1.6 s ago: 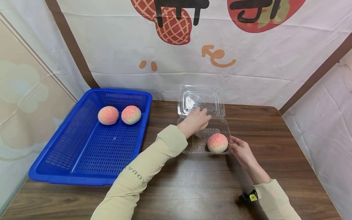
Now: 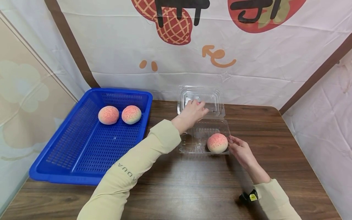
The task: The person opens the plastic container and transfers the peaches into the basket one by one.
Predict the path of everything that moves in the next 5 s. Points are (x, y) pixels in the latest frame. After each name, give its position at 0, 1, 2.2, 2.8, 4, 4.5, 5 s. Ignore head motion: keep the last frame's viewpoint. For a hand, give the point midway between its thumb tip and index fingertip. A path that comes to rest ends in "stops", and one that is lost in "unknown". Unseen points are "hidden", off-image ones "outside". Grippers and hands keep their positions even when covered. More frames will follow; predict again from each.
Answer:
pink and cream peach: (196, 112) (191, 109) (184, 107) (178, 106) (167, 104) (163, 104) (158, 103)
left hand: (191, 114) (186, 111) (181, 107) (175, 107) (164, 105) (159, 106) (155, 105)

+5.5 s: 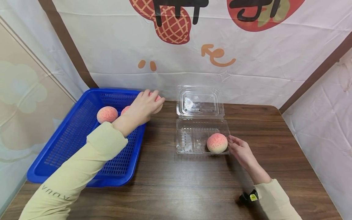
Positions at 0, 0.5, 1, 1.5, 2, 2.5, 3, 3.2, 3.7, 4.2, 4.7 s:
pink and cream peach: (152, 104) (148, 104) (142, 104) (138, 105) (134, 107) (129, 110) (125, 112) (123, 113) (118, 116) (114, 119) (110, 123)
left hand: (148, 106) (143, 104) (139, 105) (136, 106) (132, 109) (126, 113) (123, 117) (120, 117) (115, 119) (113, 122) (109, 126)

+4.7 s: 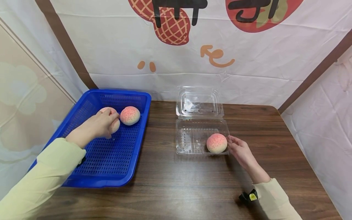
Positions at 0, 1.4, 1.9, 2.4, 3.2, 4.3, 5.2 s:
pink and cream peach: (109, 124) (99, 135) stops
left hand: (109, 127) (98, 134) (96, 134) (95, 133) (98, 127) (105, 122) (113, 115)

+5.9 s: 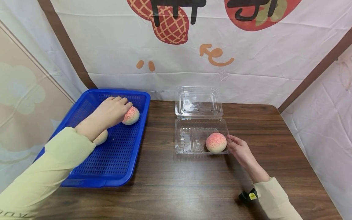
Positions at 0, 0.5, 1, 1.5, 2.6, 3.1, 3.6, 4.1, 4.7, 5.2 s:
left hand: (120, 110) (126, 108) (129, 108) (136, 106) (150, 105) (157, 107) (167, 111) (171, 114) (174, 117) (179, 118)

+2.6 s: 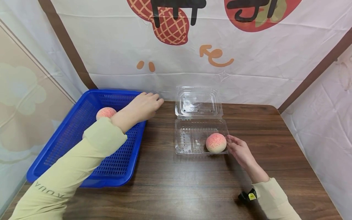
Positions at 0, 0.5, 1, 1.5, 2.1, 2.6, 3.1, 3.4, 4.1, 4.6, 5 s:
left hand: (150, 106) (157, 108) (167, 112) (171, 114) (174, 117) (179, 118) (184, 120) (187, 122) (193, 124) (195, 128) (198, 129)

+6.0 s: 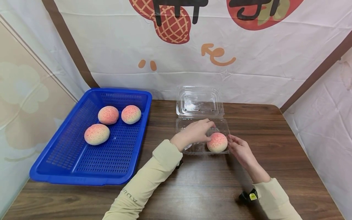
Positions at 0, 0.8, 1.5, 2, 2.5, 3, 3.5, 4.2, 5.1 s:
pink and cream peach: (217, 142) (217, 142) (217, 142) (219, 143) (219, 142) (214, 141) (208, 140) (206, 137) (206, 130)
left hand: (206, 134) (210, 139) (213, 141) (216, 142) (217, 141) (212, 140) (206, 141) (204, 139) (203, 133)

